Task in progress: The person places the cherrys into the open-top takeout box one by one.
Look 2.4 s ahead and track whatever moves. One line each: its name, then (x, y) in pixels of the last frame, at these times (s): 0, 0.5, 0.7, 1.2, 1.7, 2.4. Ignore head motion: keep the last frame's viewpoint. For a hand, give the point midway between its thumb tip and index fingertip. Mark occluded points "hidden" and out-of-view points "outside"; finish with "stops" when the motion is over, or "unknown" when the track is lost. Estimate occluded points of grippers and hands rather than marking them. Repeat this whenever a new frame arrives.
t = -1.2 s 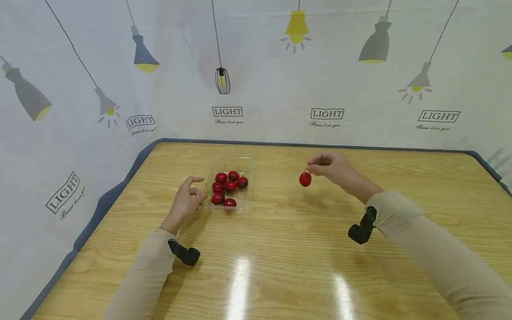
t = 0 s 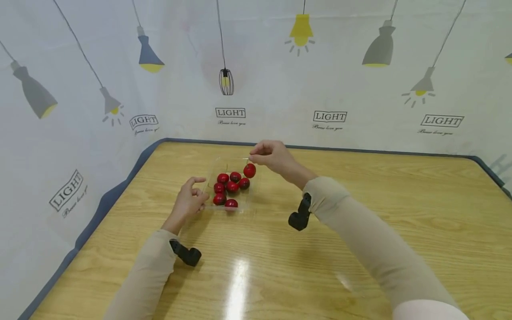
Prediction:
red cherry with stem: (250, 171) (236, 178) (233, 183) (230, 184) (227, 190) (227, 191)
right hand: (251, 158) (236, 165) (233, 168) (230, 171) stops

